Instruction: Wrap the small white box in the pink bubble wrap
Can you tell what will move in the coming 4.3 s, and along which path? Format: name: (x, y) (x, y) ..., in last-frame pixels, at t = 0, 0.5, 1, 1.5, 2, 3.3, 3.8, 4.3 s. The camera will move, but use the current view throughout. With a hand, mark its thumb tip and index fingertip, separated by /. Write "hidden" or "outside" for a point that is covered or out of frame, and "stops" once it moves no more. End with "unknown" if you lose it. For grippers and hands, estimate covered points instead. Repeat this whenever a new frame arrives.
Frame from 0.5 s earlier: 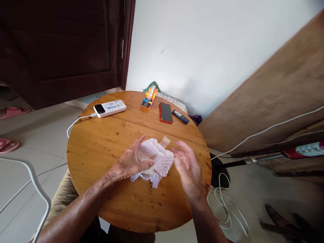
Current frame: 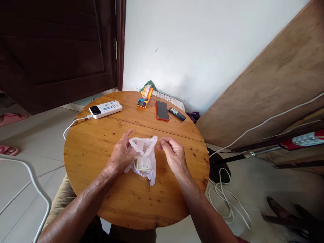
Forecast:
small white box: (143, 164) (143, 164) (143, 164) (143, 164) (143, 164) (156, 150) (187, 145) (187, 145)
pink bubble wrap sheet: (143, 157) (139, 153) (144, 153) (148, 150) (153, 149) (144, 146) (140, 148) (138, 148)
left hand: (137, 150)/(132, 130) (138, 143)/(134, 142) (147, 153)/(136, 134) (127, 143)/(129, 135) (146, 152)/(159, 145) (149, 173)/(152, 142) (149, 182)/(154, 152) (155, 173)/(154, 152)
right hand: (162, 140)/(159, 144) (120, 188)/(124, 188) (154, 150)/(151, 144) (167, 144)/(164, 134) (163, 144)/(160, 144) (157, 154)/(157, 144) (184, 145)/(188, 135) (132, 151)/(131, 153)

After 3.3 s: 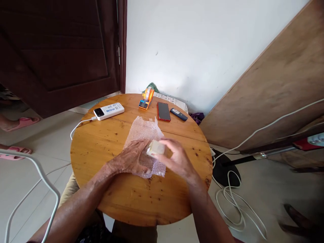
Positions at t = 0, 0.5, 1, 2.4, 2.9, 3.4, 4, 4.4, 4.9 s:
small white box: (156, 148) (188, 144) stops
left hand: (149, 172)/(153, 141) (150, 180)/(154, 152) (156, 172)/(155, 152) (156, 172)/(158, 151) (156, 168)/(158, 150) (160, 178)/(163, 152) (150, 150)/(150, 139) (143, 149)/(139, 135) (152, 170)/(150, 147)
right hand: (157, 152)/(157, 143) (185, 144)/(188, 134) (133, 150)/(132, 152) (162, 141)/(166, 142) (166, 141)/(168, 142) (150, 143)/(144, 137) (160, 135)/(161, 128) (161, 135)/(161, 128) (185, 144)/(189, 135)

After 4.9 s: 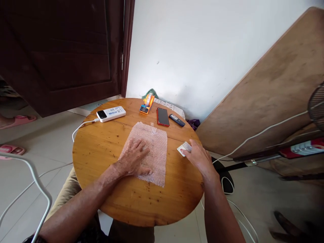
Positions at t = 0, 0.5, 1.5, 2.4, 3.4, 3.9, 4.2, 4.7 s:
small white box: (184, 149) (152, 143) (146, 149) (147, 148) (148, 153) (144, 152) stops
pink bubble wrap sheet: (145, 153) (145, 153) (144, 153) (145, 142) stops
left hand: (151, 173)/(149, 150) (134, 145)/(137, 131) (135, 148)/(143, 144) (143, 144)/(143, 138) (146, 148)/(143, 151) (145, 147)/(142, 148) (129, 145)/(127, 139) (131, 148)/(127, 151)
right hand: (182, 148)/(186, 140) (152, 148)/(151, 138) (148, 155)/(146, 144) (157, 157)/(160, 165) (154, 150)/(156, 154) (146, 156)/(145, 154) (145, 155)/(141, 150) (144, 154)/(141, 151)

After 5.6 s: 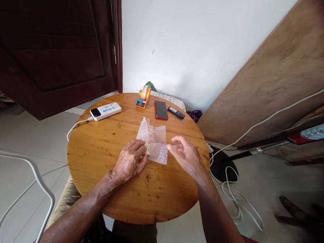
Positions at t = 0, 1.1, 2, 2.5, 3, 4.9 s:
pink bubble wrap sheet: (152, 142) (148, 139) (150, 139) (146, 138) (146, 137) (147, 142)
left hand: (144, 153)/(148, 152) (145, 155)/(151, 150) (146, 156)/(151, 154) (144, 157)/(149, 154) (144, 149)/(146, 150) (144, 153)/(153, 147)
right hand: (168, 145)/(170, 143) (152, 144)/(154, 133) (153, 143)/(156, 134) (151, 144)/(151, 135) (152, 156)/(147, 136) unknown

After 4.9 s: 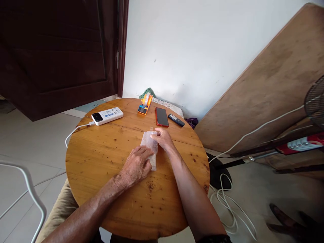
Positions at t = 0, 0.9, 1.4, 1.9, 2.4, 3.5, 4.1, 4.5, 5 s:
small white box: (150, 161) (150, 160) (149, 159) (148, 154) (147, 161) (149, 162) (146, 165) stops
pink bubble wrap sheet: (149, 149) (149, 145) (148, 144) (148, 143) (146, 160) (149, 159) (146, 161) stops
left hand: (146, 161)/(155, 155) (145, 161)/(154, 154) (144, 158)/(151, 154) (143, 154)/(147, 149) (144, 156)/(146, 147) (150, 160)/(147, 156) (147, 154)/(142, 156) (145, 159)/(142, 141) (144, 159)/(142, 141)

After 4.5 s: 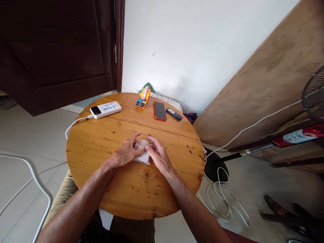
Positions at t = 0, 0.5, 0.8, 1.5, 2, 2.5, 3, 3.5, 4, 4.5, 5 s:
small white box: (143, 155) (144, 154) (145, 153) (143, 149) (141, 148) (140, 146) (142, 147) (142, 146) (144, 142) stops
pink bubble wrap sheet: (143, 152) (144, 151) (145, 150) (143, 148) (141, 148) (140, 147) (141, 148) (141, 147) (143, 143) stops
left hand: (144, 150)/(141, 133) (142, 150)/(141, 133) (141, 149)/(143, 144) (141, 144)/(139, 135) (140, 144)/(139, 134) (140, 144)/(139, 135) (139, 142)/(137, 134) (135, 140)/(134, 134) (135, 141)/(134, 133) (138, 140)/(137, 136) (139, 142)/(138, 137)
right hand: (145, 146)/(146, 137) (146, 137)/(146, 142) (147, 137)/(148, 142) (146, 140)/(143, 142) (146, 144)/(141, 145) (146, 149)/(142, 150) (149, 146)/(144, 146) (146, 151)/(145, 134) (145, 151)/(145, 132) (146, 149)/(145, 142) (153, 140)/(151, 142)

